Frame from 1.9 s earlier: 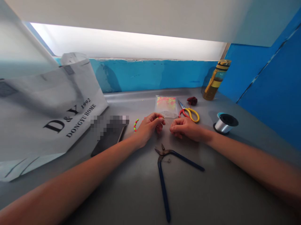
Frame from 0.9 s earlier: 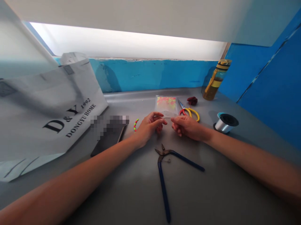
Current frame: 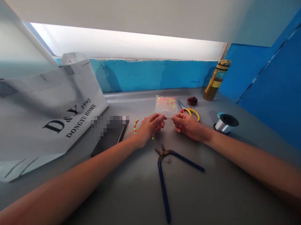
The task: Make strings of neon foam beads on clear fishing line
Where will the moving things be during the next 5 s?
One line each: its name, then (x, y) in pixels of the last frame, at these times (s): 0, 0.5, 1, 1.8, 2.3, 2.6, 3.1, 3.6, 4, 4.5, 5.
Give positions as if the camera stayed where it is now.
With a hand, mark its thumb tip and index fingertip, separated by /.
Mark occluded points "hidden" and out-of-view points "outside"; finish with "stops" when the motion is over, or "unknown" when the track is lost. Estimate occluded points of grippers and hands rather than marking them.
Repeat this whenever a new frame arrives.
neon bead string on clear fishing line: (153, 136) (153, 137) (153, 134) (154, 138) (155, 137) (155, 137) (156, 138) (156, 136) (157, 131) (159, 119) (156, 133)
left hand: (165, 119)/(166, 120) (167, 117)/(165, 121) (161, 115)/(158, 122) (172, 124)/(170, 126) (171, 123)/(169, 124) (171, 124)/(169, 126) (171, 124)/(168, 126) (169, 123)/(167, 125) (167, 120)/(165, 121) (165, 119)/(164, 120) (166, 118)/(165, 118)
right hand: (172, 119)/(175, 121) (173, 120)/(170, 118) (174, 117)/(170, 117) (171, 125)/(170, 122) (169, 124)/(170, 126) (171, 124)/(172, 125) (178, 117)/(178, 117) (170, 131)/(171, 132) (169, 132)/(172, 133) (169, 132)/(172, 134) (171, 127)/(172, 128)

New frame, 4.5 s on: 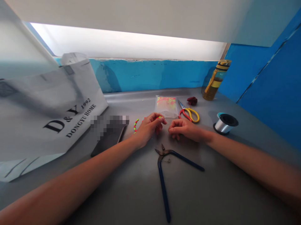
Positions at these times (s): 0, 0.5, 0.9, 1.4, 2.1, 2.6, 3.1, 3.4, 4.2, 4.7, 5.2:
neon bead string on clear fishing line: (159, 119) (156, 133) (156, 136) (156, 136) (156, 139) (156, 139) (156, 138) (156, 138) (156, 138) (156, 136) (156, 133)
left hand: (165, 119)/(164, 120) (165, 118)/(165, 118) (167, 118)/(166, 123) (170, 123)/(160, 125) (171, 126)/(169, 122) (171, 125)/(170, 127) (171, 123)/(169, 125) (170, 124)/(169, 126) (170, 124)/(168, 126) (169, 123)/(167, 124) (167, 120)/(164, 121)
right hand: (169, 132)/(172, 134) (171, 127)/(172, 128) (171, 122)/(170, 125) (175, 114)/(173, 119) (173, 123)/(169, 120) (170, 125)/(166, 121) (170, 125)/(173, 126) (174, 121)/(175, 121) (175, 124)/(175, 123) (174, 128)/(175, 127) (176, 129)/(179, 128)

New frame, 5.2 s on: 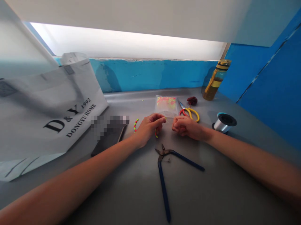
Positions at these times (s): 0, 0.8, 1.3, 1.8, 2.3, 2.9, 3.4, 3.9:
neon bead string on clear fishing line: (156, 133) (157, 129) (156, 137) (156, 140) (153, 137) stops
left hand: (167, 119)/(164, 121) (163, 118)/(162, 119) (169, 123)/(168, 127) (168, 123)/(165, 130) (161, 119)/(157, 125) (163, 118)/(161, 122) (165, 119)/(162, 124) (164, 119)/(163, 123)
right hand: (176, 128)/(179, 127) (176, 128)/(180, 127) (177, 127)/(180, 127) (175, 123)/(174, 125) (184, 118)/(188, 121) (182, 109)/(189, 122) (186, 117)/(187, 110) (184, 111)/(187, 110)

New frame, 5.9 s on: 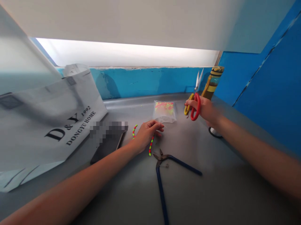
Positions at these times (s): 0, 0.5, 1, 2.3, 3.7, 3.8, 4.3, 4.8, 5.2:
red and yellow handled scissors: (195, 98) (180, 125) (183, 134) (182, 137) stops
left hand: (163, 125)/(163, 128) (162, 123)/(163, 126) (159, 121)/(159, 123) (160, 121)/(161, 124) (156, 117)/(162, 122) (159, 118)/(162, 122) (162, 122)/(162, 124) stops
right hand: (186, 100)/(187, 103) (172, 132)/(179, 130) (179, 142)/(175, 131) (178, 145)/(180, 142) stops

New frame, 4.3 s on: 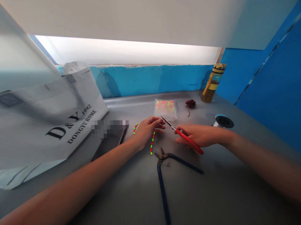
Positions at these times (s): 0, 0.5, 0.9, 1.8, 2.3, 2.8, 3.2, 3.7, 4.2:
right hand: (176, 144)/(182, 141) (175, 144)/(181, 142) (177, 145)/(182, 142) (172, 142)/(178, 139) (168, 135)/(178, 138) (167, 134)/(177, 138) (168, 135)/(177, 138) (168, 134)/(177, 138) (168, 134)/(173, 133)

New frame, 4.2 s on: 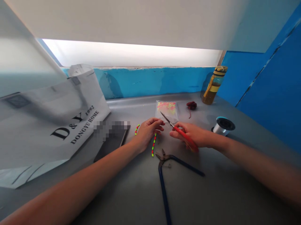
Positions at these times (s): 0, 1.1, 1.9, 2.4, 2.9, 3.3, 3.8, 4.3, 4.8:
neon bead string on clear fishing line: (154, 144) (148, 138) (147, 141) (148, 142) (149, 143) hidden hidden hidden hidden
red and yellow handled scissors: (181, 133) (186, 115) (183, 120) stops
left hand: (163, 121)/(163, 123) (154, 128)/(152, 130) (149, 135)/(146, 138) (153, 134)/(151, 136) (155, 134)/(153, 136) (163, 135)/(162, 136) (162, 136)/(161, 137) stops
right hand: (169, 136)/(174, 134) (184, 120)/(188, 112) (201, 103)/(197, 101) (204, 134)/(207, 136) (205, 140)/(204, 141) (204, 139)/(204, 141) unknown

